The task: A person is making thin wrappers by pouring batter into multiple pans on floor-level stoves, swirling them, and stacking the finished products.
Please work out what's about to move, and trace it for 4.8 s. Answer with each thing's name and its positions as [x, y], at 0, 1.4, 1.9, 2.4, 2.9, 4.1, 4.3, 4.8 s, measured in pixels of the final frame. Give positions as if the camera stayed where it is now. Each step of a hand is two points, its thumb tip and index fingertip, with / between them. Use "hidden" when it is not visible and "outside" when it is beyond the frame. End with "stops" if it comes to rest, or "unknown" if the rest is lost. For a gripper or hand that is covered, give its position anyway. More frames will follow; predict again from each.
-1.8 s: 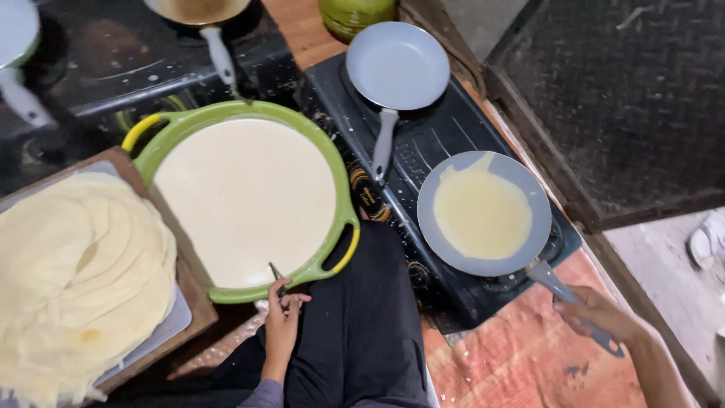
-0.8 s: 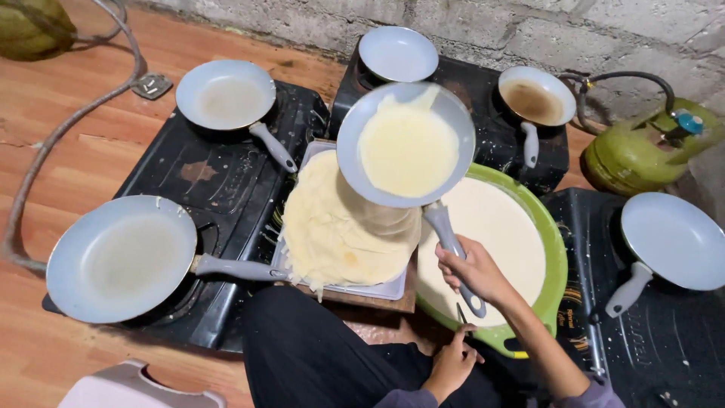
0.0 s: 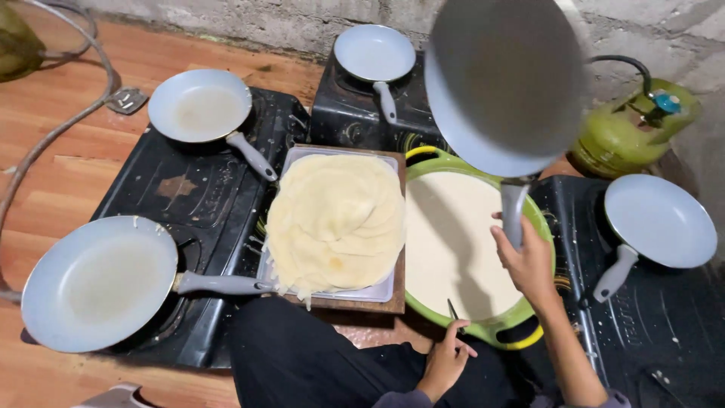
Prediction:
gray frying pan: [507, 85] outside stops
gray frying pan: [100, 283] [100, 283] [100, 283] [92, 285] [137, 216] [472, 239] [488, 260] [490, 258]
long metal ladle: [452, 309] [457, 313] [457, 313] [460, 288] [492, 292] [587, 322] [599, 308] [575, 295]
left hand: [468, 343]/[469, 322] [349, 330]/[338, 321] [194, 291]/[198, 293] [189, 272]/[194, 286] [248, 278]/[256, 304] [442, 334]/[432, 340] [470, 347]/[465, 359] [480, 354]/[463, 376]
right hand: [495, 229]/[496, 217] outside [458, 342]/[476, 316] [466, 292]/[468, 292] [498, 307]/[492, 320] [647, 347]/[642, 363] [659, 338]/[643, 354] [605, 373]/[588, 393]

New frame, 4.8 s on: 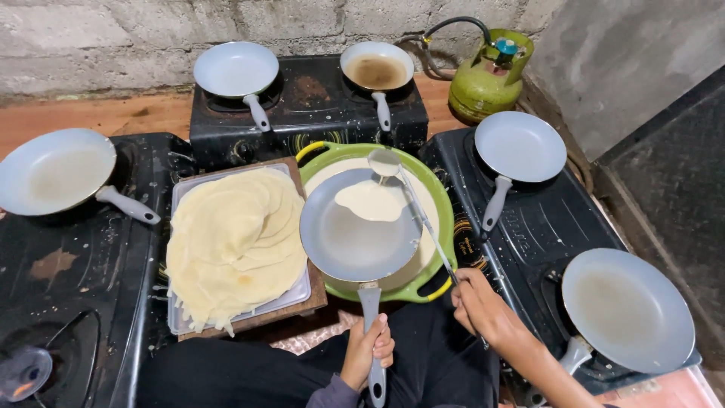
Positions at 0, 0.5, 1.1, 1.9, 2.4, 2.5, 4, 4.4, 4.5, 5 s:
gray frying pan: [360, 226] [356, 206] [332, 191] [319, 209] [324, 211] [325, 211] outside outside [25, 360] [25, 360]
long metal ladle: [431, 232] [406, 227] [383, 281] [402, 281] [420, 252] [423, 251] [423, 249] [417, 250] [415, 250] [405, 250]
left hand: [385, 313]/[376, 338] [389, 319]/[386, 334] [371, 310]/[371, 321] [324, 297]/[319, 319] [326, 280]/[315, 295] [326, 280]/[315, 294] [82, 394]/outside outside outside [125, 197]/[143, 195]
right hand: [464, 288]/[458, 310] [459, 326]/[461, 336] [460, 383]/[460, 375] [476, 347]/[461, 356] [474, 328]/[464, 322] [474, 322]/[465, 317] [452, 288]/[450, 289] unknown

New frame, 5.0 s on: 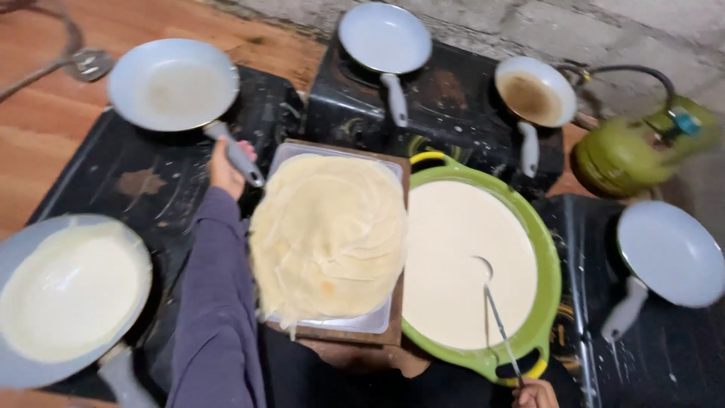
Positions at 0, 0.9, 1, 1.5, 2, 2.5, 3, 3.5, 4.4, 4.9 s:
gray frying pan: [173, 86] [457, 232] [475, 251] [497, 304] [540, 334] [552, 320] [562, 305] [529, 298] [496, 307] [506, 288]
long metal ladle: [500, 326] [571, 387] [571, 389] [639, 402] outside [670, 404] outside outside [554, 391] [603, 407]
left hand: [224, 140]/[240, 143] [393, 348]/[383, 349] [407, 358]/[395, 361] [440, 393]/[426, 394] outside outside outside outside [443, 406]/outside outside
right hand: [526, 389]/[518, 393] outside outside outside outside outside outside outside outside outside

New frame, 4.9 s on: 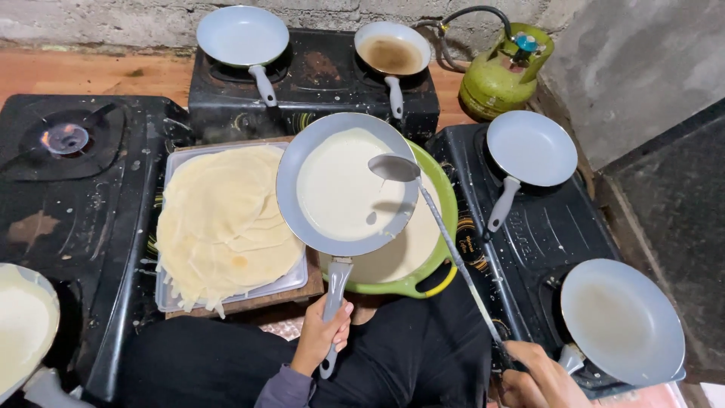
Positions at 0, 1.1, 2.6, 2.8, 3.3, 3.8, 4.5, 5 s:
gray frying pan: [348, 185] [331, 211] [35, 137] [40, 130] stops
gray frying pan: [242, 36] [242, 36] [242, 36] [242, 36] [251, 40] [268, 26] [354, 161] [363, 208]
long metal ladle: [455, 255] [425, 262] [392, 258] [392, 225] [397, 248] [409, 295] [444, 259] [464, 246]
left hand: [353, 305]/[344, 315] [334, 302]/[334, 315] [86, 176]/[88, 197] [97, 133]/[94, 130] [265, 79]/[269, 95] [275, 84]/[274, 88] [331, 277]/[324, 276] [343, 316]/[327, 291]
right hand: [499, 391]/[505, 378] [497, 343]/[475, 358] [415, 274]/[409, 284] [419, 266]/[416, 281] [428, 275]/[423, 282] [435, 329]/[434, 327] [469, 269]/[463, 284] [509, 246]/[504, 261]

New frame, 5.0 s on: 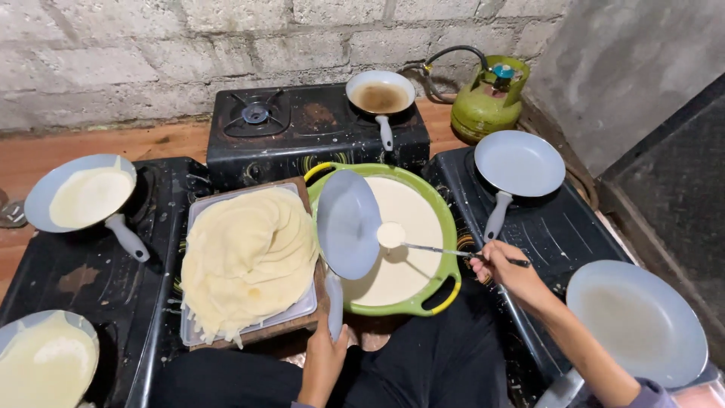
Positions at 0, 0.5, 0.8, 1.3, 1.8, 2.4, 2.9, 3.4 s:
gray frying pan: [349, 224] [364, 237] [365, 229] [352, 213] [340, 207] [334, 223] [345, 234] [356, 239]
long metal ladle: [447, 252] [431, 237] [424, 233] [395, 232] [379, 271] [394, 290] [409, 294] [431, 267]
left hand: [345, 327]/[330, 306] [365, 332]/[360, 338] [366, 334]/[362, 339] [361, 334]/[357, 337] [348, 327]/[343, 332] [334, 327]/[328, 334] [336, 328]/[331, 332] [343, 330]/[341, 332]
right hand: [487, 247]/[485, 261] [459, 282]/[461, 294] [456, 297]/[456, 304] [444, 318]/[448, 328] [440, 355]/[448, 363] [453, 366]/[458, 373] [482, 354]/[492, 362] [482, 338]/[483, 349]

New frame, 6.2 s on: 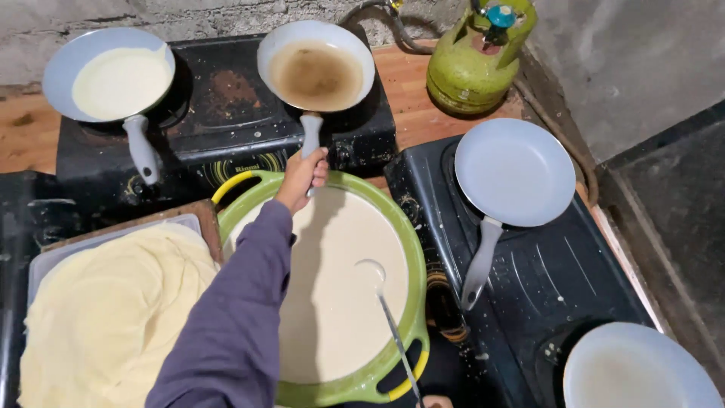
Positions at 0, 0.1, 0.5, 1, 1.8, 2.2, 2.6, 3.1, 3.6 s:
brown-stained gray frying pan: [316, 67] [309, 96] [209, 363] outside outside outside outside outside outside
long metal ladle: hidden [399, 336] outside outside outside outside outside outside outside
left hand: [326, 153]/[318, 156] [310, 201]/[303, 204] outside/[256, 403] outside outside outside outside outside outside

